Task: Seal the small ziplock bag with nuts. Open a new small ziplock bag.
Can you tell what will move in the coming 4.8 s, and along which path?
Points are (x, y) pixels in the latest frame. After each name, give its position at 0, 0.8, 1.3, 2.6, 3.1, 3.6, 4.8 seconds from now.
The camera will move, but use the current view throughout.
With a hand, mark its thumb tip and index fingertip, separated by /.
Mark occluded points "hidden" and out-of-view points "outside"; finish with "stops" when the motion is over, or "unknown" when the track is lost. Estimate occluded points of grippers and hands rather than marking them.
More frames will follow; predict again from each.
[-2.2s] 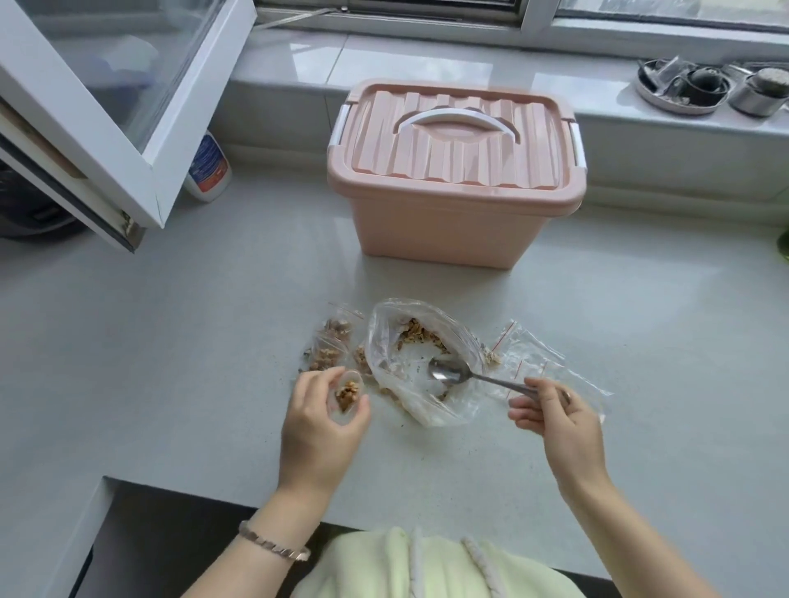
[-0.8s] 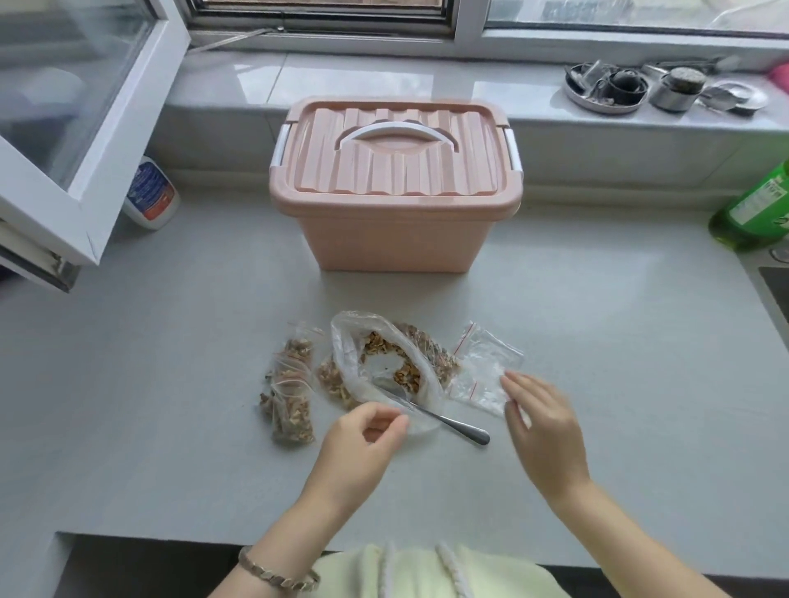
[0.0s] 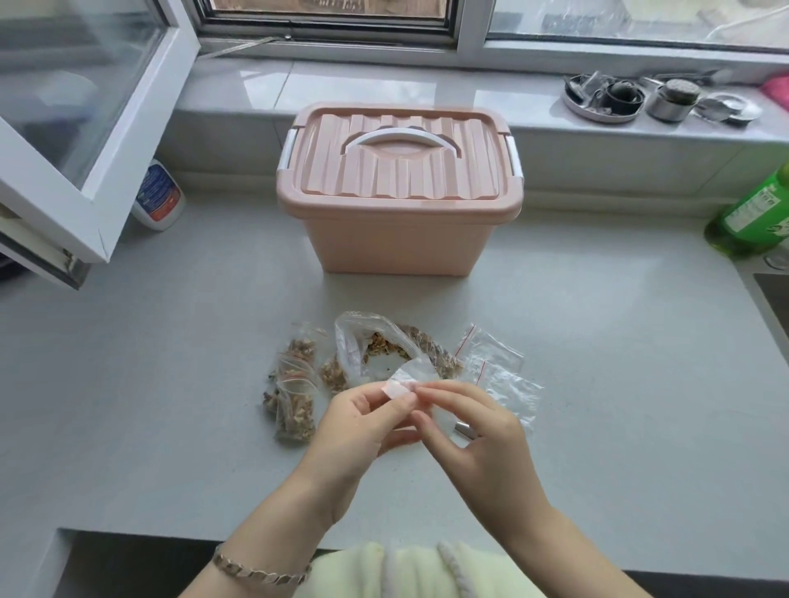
metal spoon: (464, 429) (464, 429) (464, 429) (464, 429) (464, 429) (427, 415) (424, 339)
small ziplock bag: (411, 379) (418, 411) (422, 419) (405, 433) (394, 440) (345, 436) (359, 396)
left hand: (418, 394)/(436, 394) (429, 410)/(438, 419) (443, 423)/(433, 438) (445, 494)/(425, 373) (426, 457)/(408, 404) (380, 463)/(353, 407) (384, 402)/(372, 379)
right hand: (413, 411)/(406, 387) (422, 429)/(415, 414) (425, 426)/(421, 435) (427, 431)/(434, 435) (422, 418)/(436, 430) (463, 443)/(469, 432) (455, 367)/(445, 355)

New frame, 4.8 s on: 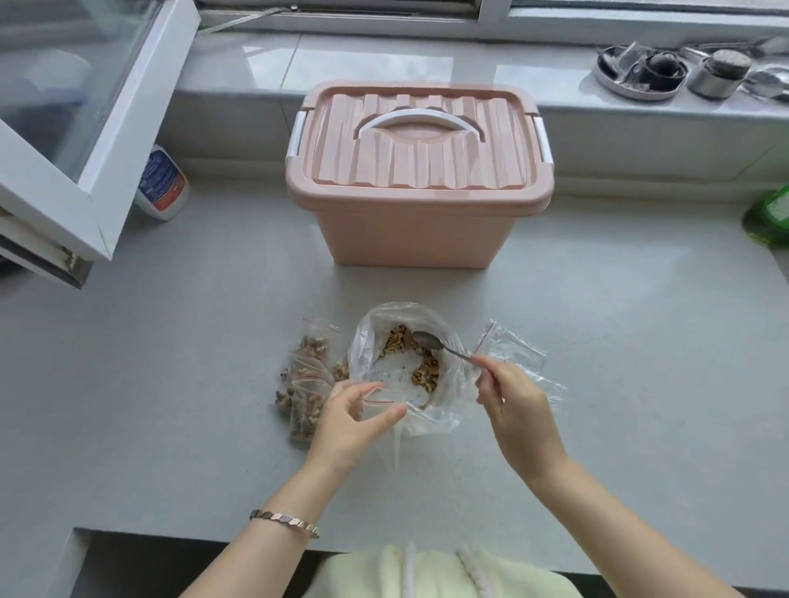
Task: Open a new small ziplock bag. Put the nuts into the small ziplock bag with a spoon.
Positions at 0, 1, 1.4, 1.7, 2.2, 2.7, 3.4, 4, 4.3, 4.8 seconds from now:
metal spoon: (454, 353) (435, 412) (437, 422) (454, 409) (461, 393) (454, 377) (460, 405) (454, 436) (460, 431) (473, 386)
small ziplock bag: (382, 413) (374, 437) (376, 429) (375, 428) (377, 428) (373, 432) (388, 443) (396, 446) (386, 440) (381, 423)
left hand: (403, 407)/(389, 382) (393, 433)/(377, 410) (397, 428)/(387, 406) (396, 436)/(377, 399) (400, 436)/(378, 391) (398, 441)/(376, 400) (406, 457)/(394, 415) (413, 458)/(402, 419) (405, 452)/(393, 413) (402, 427)/(376, 392)
right hand: (480, 373)/(467, 358) (477, 422)/(460, 417) (477, 423)/(458, 425) (503, 410)/(483, 412) (524, 349)/(501, 374) (492, 370)/(471, 369) (498, 418)/(479, 410) (503, 437)/(482, 438) (513, 430)/(491, 434) (536, 379)/(512, 387)

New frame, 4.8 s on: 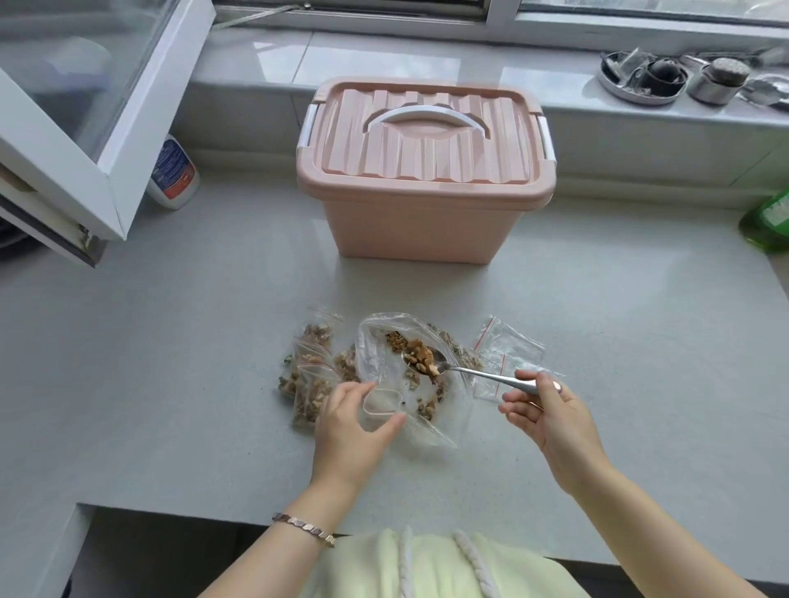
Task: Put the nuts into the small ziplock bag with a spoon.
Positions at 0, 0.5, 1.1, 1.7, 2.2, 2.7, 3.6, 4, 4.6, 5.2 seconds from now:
metal spoon: (473, 372) (455, 365) (468, 377) (465, 373) (464, 374) (466, 371) (433, 409) (461, 401) (450, 379) (462, 369)
small ziplock bag: (382, 407) (402, 379) (393, 391) (392, 393) (402, 392) (381, 400) (377, 408) (380, 411) (391, 407) (382, 416)
left hand: (403, 411)/(378, 377) (424, 370)/(388, 347) (415, 394)/(388, 363) (413, 391)/(391, 369) (420, 395)/(394, 365) (402, 406)/(375, 373) (398, 414)/(370, 377) (402, 416)/(373, 376) (409, 414)/(379, 374) (403, 422)/(376, 382)
right hand: (534, 367)/(511, 373) (522, 383)/(495, 378) (538, 370)/(509, 377) (520, 361)/(494, 370) (509, 360)/(487, 369) (504, 367)/(488, 371) (472, 405)/(454, 408) (518, 400)/(497, 403) (494, 350)/(475, 366) (506, 381)/(486, 375)

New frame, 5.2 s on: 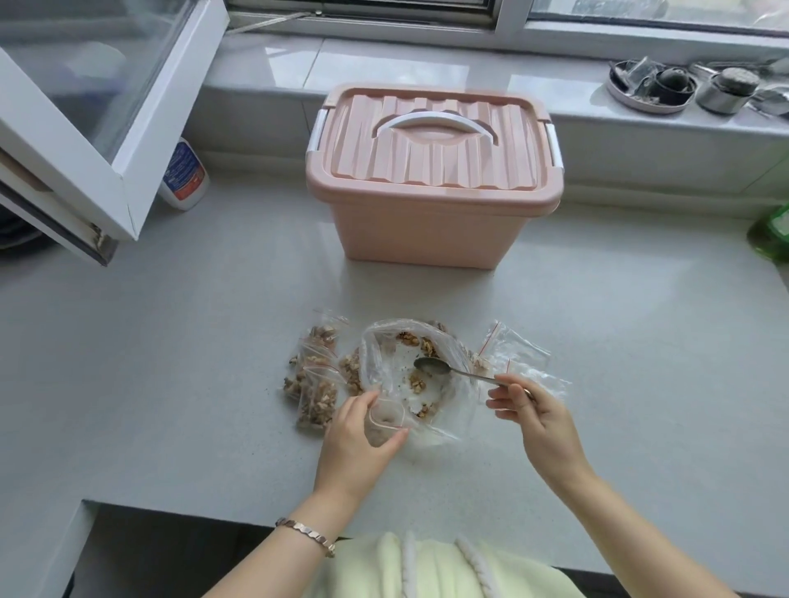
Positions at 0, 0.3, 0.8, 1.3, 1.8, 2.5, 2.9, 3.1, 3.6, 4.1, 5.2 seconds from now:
metal spoon: (467, 374) (465, 413) (466, 425) (478, 387) (438, 383) (451, 360) (452, 353) (456, 376) (443, 413) (470, 409) (432, 403)
left hand: (407, 425)/(381, 385) (405, 434)/(386, 392) (405, 431)/(386, 389) (414, 423)/(390, 383) (417, 423)/(392, 380) (402, 423)/(379, 385) (401, 423)/(382, 389) (401, 424)/(380, 387) (403, 425)/(382, 386) (406, 428)/(384, 387) (409, 432)/(386, 401)
right hand: (511, 387)/(491, 380) (516, 414)/(497, 415) (516, 422)/(495, 428) (540, 363)/(517, 377) (467, 334)/(456, 361) (479, 386)/(469, 369) (476, 381)/(467, 363) (499, 394)/(484, 384) (484, 421)/(465, 418) (525, 407)/(503, 413) (467, 387)/(446, 390)

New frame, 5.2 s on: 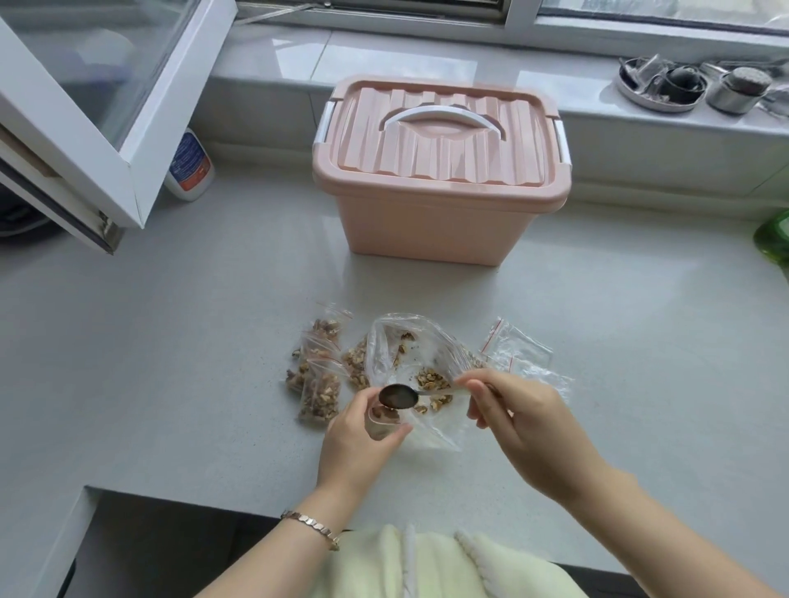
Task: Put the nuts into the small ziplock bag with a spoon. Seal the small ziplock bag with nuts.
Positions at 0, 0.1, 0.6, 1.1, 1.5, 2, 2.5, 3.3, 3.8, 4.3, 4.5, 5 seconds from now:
metal spoon: (439, 392) (445, 390) (466, 372) (474, 398) (455, 415) (425, 392) stops
small ziplock bag: (383, 417) (380, 419) (378, 420) (299, 418) (299, 385) (297, 400) stops
empty small ziplock bag: (542, 376) (542, 376) (542, 376) (542, 376) (542, 376) (549, 382) (569, 365) hidden hidden hidden hidden hidden
left hand: (411, 426)/(388, 394) (408, 431)/(388, 398) (402, 435)/(383, 393) (318, 410)/(289, 385) (320, 389)/(294, 349) (393, 404)/(396, 380) (450, 405)/(447, 396) (446, 412)/(474, 405) (455, 431)/(463, 440) (462, 434)/(472, 443) stops
right hand: (471, 380)/(449, 383) (494, 376)/(465, 381) (521, 356)/(499, 368) (529, 397)/(507, 401) (497, 421)/(493, 420) (535, 413)/(541, 392) (521, 397)/(516, 390) (456, 419)/(459, 403) (459, 433)/(450, 425) (441, 460)/(445, 436) (453, 452)/(448, 440) (464, 441)/(455, 450)

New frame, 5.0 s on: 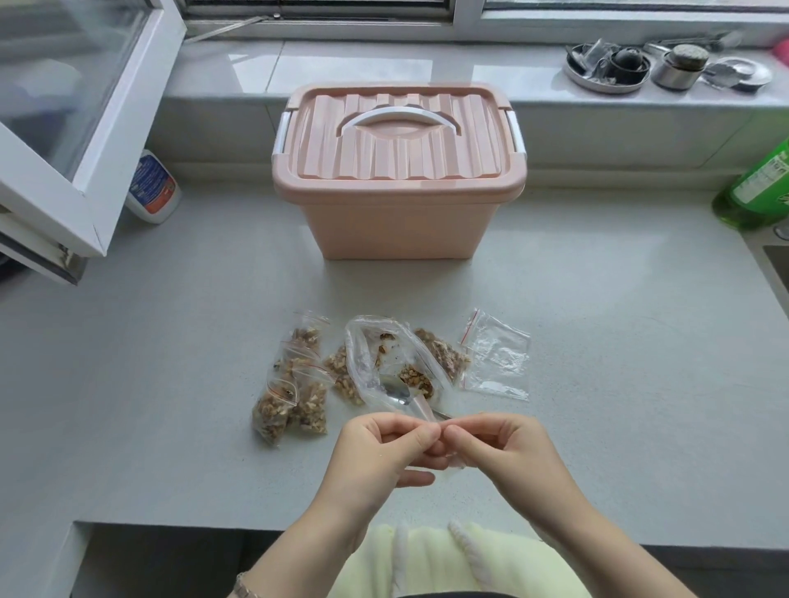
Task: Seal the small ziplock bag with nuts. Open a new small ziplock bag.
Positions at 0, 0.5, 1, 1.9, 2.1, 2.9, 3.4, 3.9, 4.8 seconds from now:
metal spoon: (439, 414) (439, 414) (439, 414) (439, 414) (439, 414) (439, 414) (439, 414) (439, 407) (439, 398)
empty small ziplock bag: (430, 419) (428, 413) (431, 411) (424, 391) (423, 397) (416, 416) (423, 426) (417, 431) (347, 427)
left hand: (439, 426)/(446, 437) (439, 421)/(449, 433) (431, 423)/(456, 438) (409, 405)/(402, 425) (405, 408)/(394, 409) (445, 429)/(421, 376) (459, 459)/(431, 391) (433, 446)/(414, 390) (374, 444)/(335, 387)
right hand: (438, 431)/(427, 441) (424, 440)/(429, 440) (431, 431)/(433, 437) (444, 409)/(442, 408) (450, 405)/(451, 407) (409, 430)/(402, 416) (421, 430)/(411, 428) (404, 441)/(386, 405) (477, 419)/(474, 424)

